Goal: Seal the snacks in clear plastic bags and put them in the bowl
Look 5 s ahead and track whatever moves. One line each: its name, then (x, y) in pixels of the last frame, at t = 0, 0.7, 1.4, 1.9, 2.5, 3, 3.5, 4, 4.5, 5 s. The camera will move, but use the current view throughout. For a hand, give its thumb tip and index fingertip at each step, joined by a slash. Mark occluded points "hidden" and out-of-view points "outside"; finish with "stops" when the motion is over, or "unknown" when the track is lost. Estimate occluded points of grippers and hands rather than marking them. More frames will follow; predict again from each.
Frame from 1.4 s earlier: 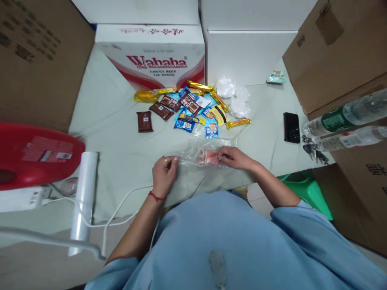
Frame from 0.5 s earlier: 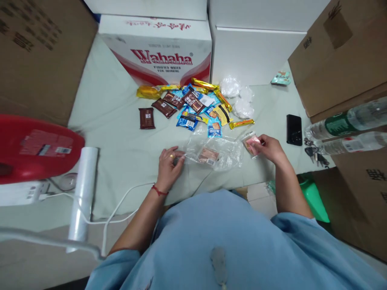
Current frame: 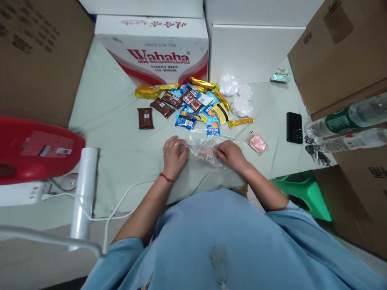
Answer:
snack wrapped in clear plastic: (206, 152) (210, 151) (203, 152) (208, 152) (218, 155) (200, 149) (214, 142) (225, 148) (278, 88) (276, 74)
left hand: (186, 146)/(186, 145) (205, 159)/(211, 153) (191, 157)/(197, 156) (199, 152)/(200, 150) (209, 166)/(216, 155) (203, 174)/(207, 161) (191, 163)/(193, 158) (224, 153)/(223, 150) (182, 172)/(182, 166) (179, 175)/(180, 169)
right hand: (214, 152)/(215, 155) (217, 135)/(219, 132) (210, 161)/(200, 158) (207, 162)/(199, 161) (232, 160)/(232, 157) (200, 150)/(201, 149) (220, 143)/(215, 136) (227, 153)/(223, 148) (279, 91)/(286, 89) (284, 68)/(281, 77)

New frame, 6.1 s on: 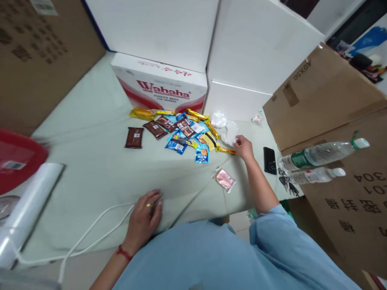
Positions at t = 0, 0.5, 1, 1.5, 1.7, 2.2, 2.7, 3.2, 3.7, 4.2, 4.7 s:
clear plastic bag: (230, 135) (215, 150) (230, 131) (208, 164) (211, 164) (197, 167) (193, 164) (184, 176) stops
crumpled clear plastic bag: hidden hidden (190, 164) (173, 158) (185, 149) (197, 161) stops
left hand: (160, 202)/(162, 196) (199, 168)/(186, 152) (190, 169)/(184, 160) (180, 160)/(172, 154) (196, 163)/(179, 142) (184, 160)/(181, 161) (181, 165)/(176, 166) (172, 171)/(176, 169) (166, 168)/(170, 162) (166, 169)/(169, 163) (144, 166)/(145, 164)
right hand: (233, 143)/(233, 137) (220, 158)/(222, 157) (232, 141)/(236, 136) (212, 162)/(214, 160) (216, 164)/(217, 158) (214, 170)/(216, 169) (208, 163)/(209, 163) (198, 170)/(198, 170) (201, 166)/(201, 168) (199, 167)/(199, 169) (214, 166)/(218, 169)

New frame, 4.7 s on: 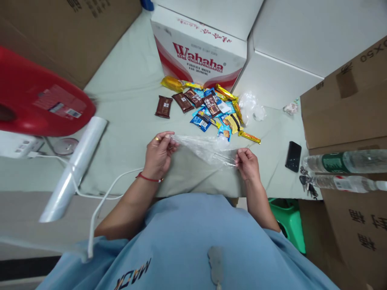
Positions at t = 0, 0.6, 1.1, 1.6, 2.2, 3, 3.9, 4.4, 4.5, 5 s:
pink snack packet: (251, 165) (251, 165) (251, 165) (251, 165) (251, 165) (251, 165) (251, 165) (248, 163) (247, 161) (184, 164)
clear plastic bag: (207, 151) (211, 160) (213, 157) (184, 151) (176, 153) (186, 167) (188, 162) (185, 160) (186, 161) (181, 161)
crumpled clear plastic bag: (223, 141) (223, 141) (223, 141) (223, 141) (223, 141) (208, 143) (253, 123) stops
left hand: (174, 134)/(173, 134) (203, 163)/(197, 152) (197, 146)/(193, 150) (157, 147)/(153, 150) (141, 167)/(135, 170) (155, 173)/(167, 164) (166, 160)/(167, 147) (179, 167)/(180, 153) (181, 169)/(180, 154) (168, 170)/(170, 157)
right hand: (238, 149)/(239, 153) (234, 148)/(234, 152) (261, 150)/(256, 146) (225, 151)/(224, 150) (215, 147)/(217, 141) (214, 143)/(212, 141) (220, 193)/(214, 188) (244, 167)/(246, 159) (243, 163)/(245, 153) (192, 169)/(186, 163)

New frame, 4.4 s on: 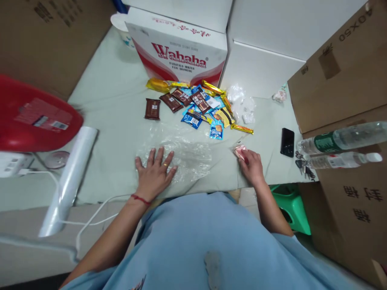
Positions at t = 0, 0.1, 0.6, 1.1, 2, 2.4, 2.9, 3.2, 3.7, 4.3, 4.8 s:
pink snack packet: (241, 152) (239, 149) (182, 160) (202, 161) (221, 155) (207, 157) (209, 157) (210, 156) (215, 151) (222, 139) (207, 154)
clear plastic bag: (180, 160) (182, 160) (179, 160) (187, 162) (220, 147) (191, 158) (207, 153) (193, 160) (197, 165) (201, 161) (212, 156)
left hand: (175, 167)/(174, 153) (177, 168)/(175, 154) (165, 171)/(165, 158) (154, 166)/(159, 159) (222, 161)/(214, 156) (175, 152)/(174, 156) (206, 163)/(208, 155) (181, 164)/(180, 165) (181, 167)/(177, 150) (178, 164)/(171, 150) (192, 159)/(199, 148)
right hand: (240, 159)/(240, 150) (238, 155)/(238, 145) (188, 167)/(182, 162) (208, 167)/(201, 162) (210, 162)/(201, 155) (214, 162)/(207, 154) (214, 164)/(204, 159) (216, 162)/(208, 156) (219, 156)/(214, 146) (223, 144)/(221, 140) (199, 180)/(191, 178)

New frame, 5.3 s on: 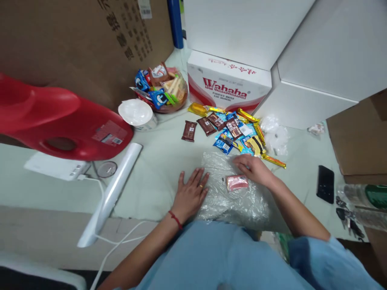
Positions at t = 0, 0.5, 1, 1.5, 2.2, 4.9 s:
clear plastic bag: (233, 193) (224, 196) stops
translucent pink bowl: (164, 94) (166, 97) (182, 124) (227, 125) (348, 141) (315, 151)
bunch of assorted snack packets: (159, 88) (162, 91) (183, 117) (221, 123) (216, 132) (216, 132)
right hand: (236, 166)/(230, 165) (178, 110)/(177, 110) (195, 138)/(193, 135) (245, 133)/(250, 137) (350, 174)/(349, 172) (324, 123)/(328, 123)

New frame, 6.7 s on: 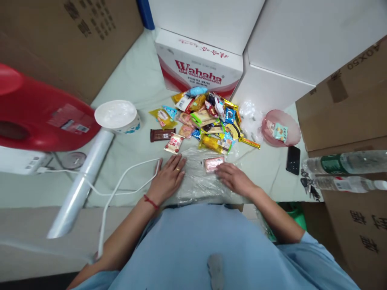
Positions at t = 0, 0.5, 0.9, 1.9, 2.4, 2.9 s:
pink snack packet: (213, 164) (211, 166) (209, 165) (204, 171) (201, 174) (212, 183)
pink-orange snack packet: (186, 131) (186, 131) (186, 131) (205, 167) (202, 172) (214, 182)
left hand: (183, 171)/(187, 159) (185, 175)/(185, 157) (186, 175)/(185, 158) (186, 175)/(184, 157) (186, 176)/(184, 157) (182, 183)/(179, 163)
right hand: (224, 178)/(217, 175) (213, 168)/(211, 160) (209, 167)/(208, 162) (214, 167)/(216, 168) (200, 181)/(195, 166) (212, 189)/(210, 176)

